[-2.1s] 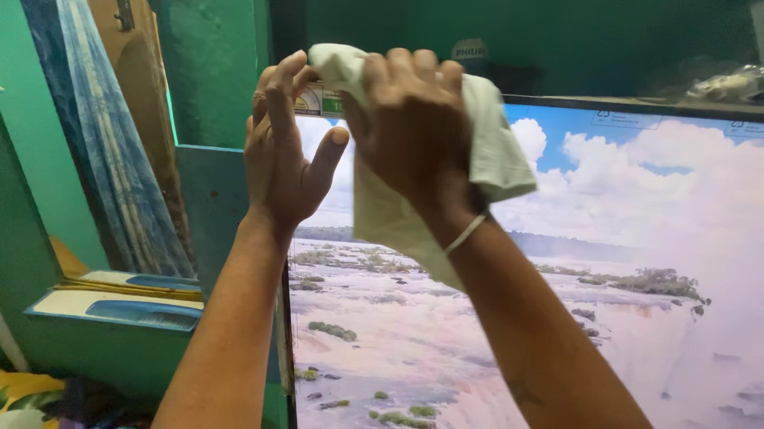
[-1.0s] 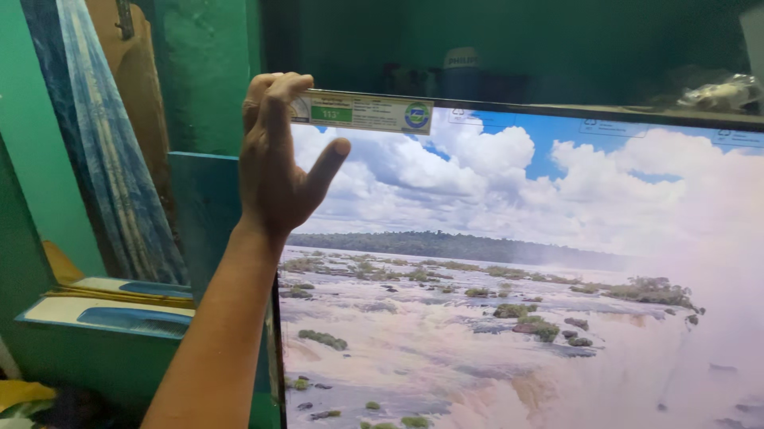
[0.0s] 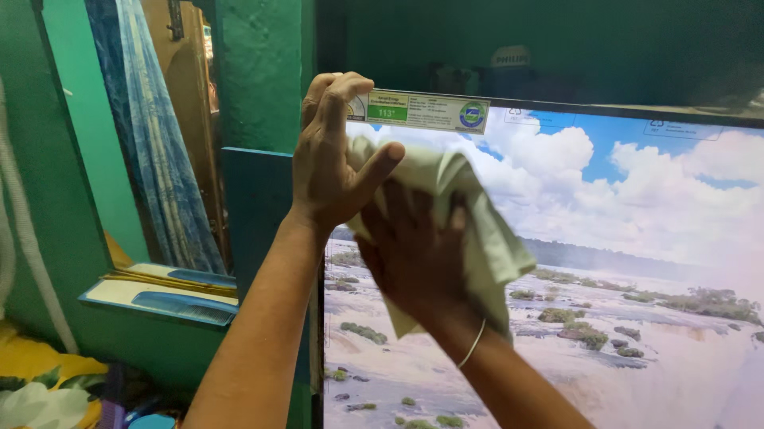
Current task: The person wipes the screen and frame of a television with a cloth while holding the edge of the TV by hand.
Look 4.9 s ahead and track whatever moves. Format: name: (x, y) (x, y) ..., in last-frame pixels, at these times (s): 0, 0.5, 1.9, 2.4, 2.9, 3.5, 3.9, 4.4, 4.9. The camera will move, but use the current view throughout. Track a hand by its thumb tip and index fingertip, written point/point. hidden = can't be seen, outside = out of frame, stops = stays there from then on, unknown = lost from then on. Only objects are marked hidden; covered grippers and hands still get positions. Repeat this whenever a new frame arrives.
pale green cloth: (442, 232) (431, 350) outside outside (452, 347) outside outside (561, 193) (397, 293)
left hand: (407, 145)/(367, 87) (410, 143)/(372, 93) (423, 143)/(381, 94) (423, 148)/(380, 93) (425, 141)/(378, 96) (411, 142)/(371, 92) (400, 147)/(360, 90) (374, 155)/(347, 79) (365, 166)/(346, 82)
right hand: (361, 241)/(367, 189) (412, 292)/(400, 249) (728, 247)/outside outside (424, 341)/(419, 305) (701, 227)/(742, 189) outside (501, 180)/(549, 126) (340, 289)/(335, 253)

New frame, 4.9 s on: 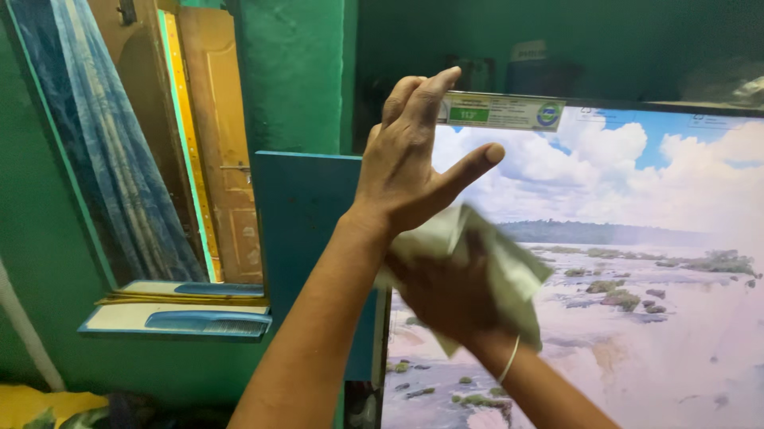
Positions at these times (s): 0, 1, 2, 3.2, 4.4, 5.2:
pale green cloth: (466, 274) (558, 148) (617, 162) outside outside outside
left hand: (497, 158)/(446, 73) (499, 144)/(453, 69) (545, 136)/(516, 77) (590, 129)/(544, 81) (602, 130)/(553, 78) (591, 123)/(556, 69)
right hand: (405, 277)/(394, 243) (494, 138)/(533, 92) (551, 130)/(599, 77) outside outside (718, 185)/(763, 139)

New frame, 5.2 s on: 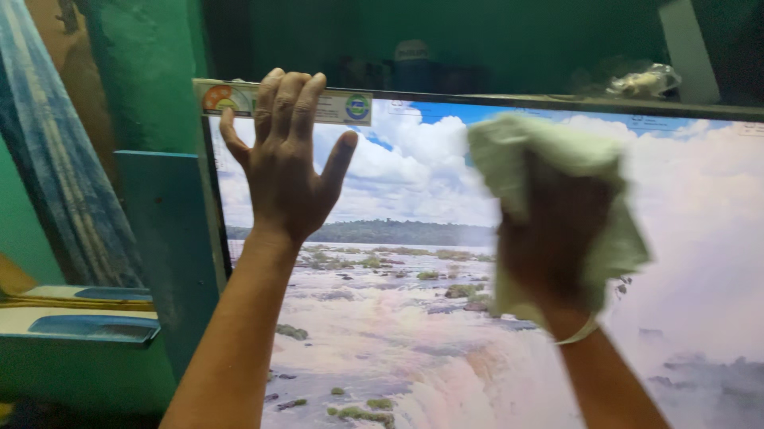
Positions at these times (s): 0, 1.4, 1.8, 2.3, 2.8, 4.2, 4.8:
pale green cloth: (559, 214) (309, 286) (359, 309) (451, 246) (558, 173) hidden (315, 232)
left hand: (352, 131)/(318, 81) (347, 141)/(311, 93) (352, 142)/(315, 92) (352, 144)/(314, 89) (352, 150)/(314, 93) (320, 137)/(284, 74) (243, 125)/(225, 83)
right hand: (509, 192)/(542, 148) (261, 343)/(244, 315) (319, 312)/(305, 285) unknown

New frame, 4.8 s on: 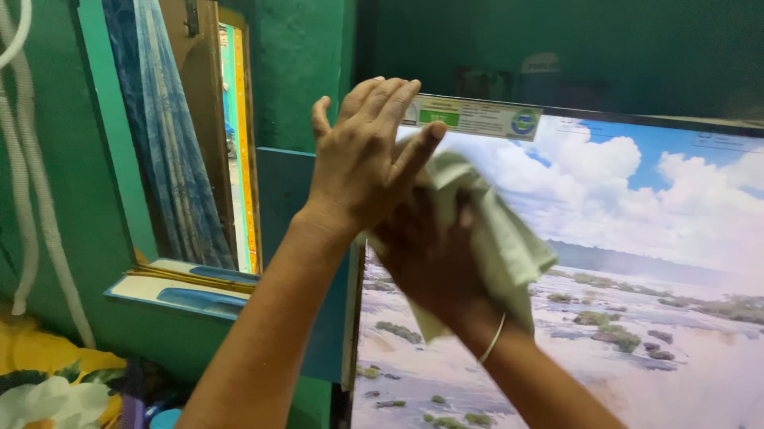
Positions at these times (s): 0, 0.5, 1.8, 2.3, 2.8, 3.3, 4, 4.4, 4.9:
pale green cloth: (466, 238) (417, 351) (662, 210) (494, 191) outside (533, 295) (454, 295) (419, 206) (722, 183)
left hand: (440, 128)/(409, 86) (425, 128)/(408, 88) (437, 151)/(405, 93) (437, 160)/(409, 89) (438, 155)/(412, 92) (443, 164)/(411, 97) (487, 303)/(480, 256) (453, 210)/(417, 155) outside
right hand: (379, 242)/(374, 202) (382, 347)/(354, 317) (618, 168)/(697, 128) (425, 195)/(435, 143) outside (500, 263)/(562, 228) outside outside outside

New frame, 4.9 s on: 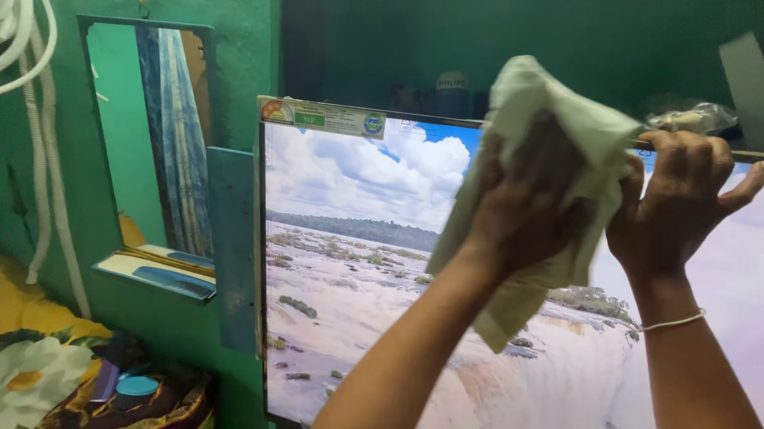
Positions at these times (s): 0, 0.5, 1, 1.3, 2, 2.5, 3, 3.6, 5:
pale green cloth: (537, 197) (415, 181) (367, 176) (531, 205) (303, 176) (507, 197) (488, 192) (381, 173) (498, 217)
left hand: (581, 203)/(574, 140) (445, 148)/(424, 108) (404, 124)/(376, 103) (586, 187)/(572, 128) (319, 148)/(276, 106) (552, 181)/(521, 111) (529, 166)/(501, 110) (413, 115)/(385, 101) (546, 225)/(522, 153)
right hand: (627, 162)/(645, 149) (646, 168)/(651, 153) (636, 177)/(638, 161) (644, 170)/(652, 151) (645, 183)/(648, 167) (642, 171)/(649, 154) (640, 177)/(645, 161) stops

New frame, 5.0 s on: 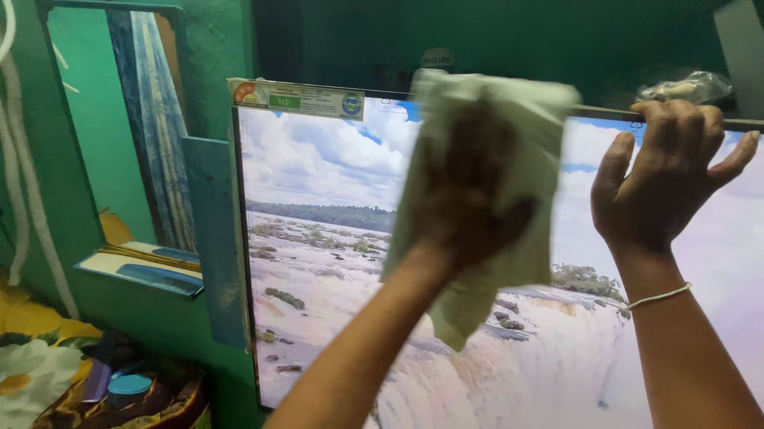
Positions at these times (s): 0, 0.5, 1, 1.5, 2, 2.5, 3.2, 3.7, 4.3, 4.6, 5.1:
pale green cloth: (480, 197) (420, 167) (291, 274) (361, 190) (513, 273) (294, 187) (505, 173) (535, 190) (371, 144) (396, 154) (548, 180)
left hand: (530, 203)/(502, 126) (460, 183)/(437, 104) (306, 249)/(255, 224) (391, 168)/(332, 130) (543, 300)/(551, 228) (328, 168)/(270, 115) (560, 117)/(531, 83) (568, 239)/(556, 168) (409, 98)/(365, 72) (445, 88)/(408, 84) (604, 127)/(567, 103)
right hand: (631, 151)/(637, 133) (636, 158)/(642, 137) (630, 159)/(635, 135) (628, 159)/(637, 134) (635, 158)/(642, 138) (638, 157)/(644, 134) (634, 149)/(642, 130) (630, 145)/(648, 123) (639, 154)/(644, 131) (635, 153)/(640, 131) (614, 144)/(645, 125)

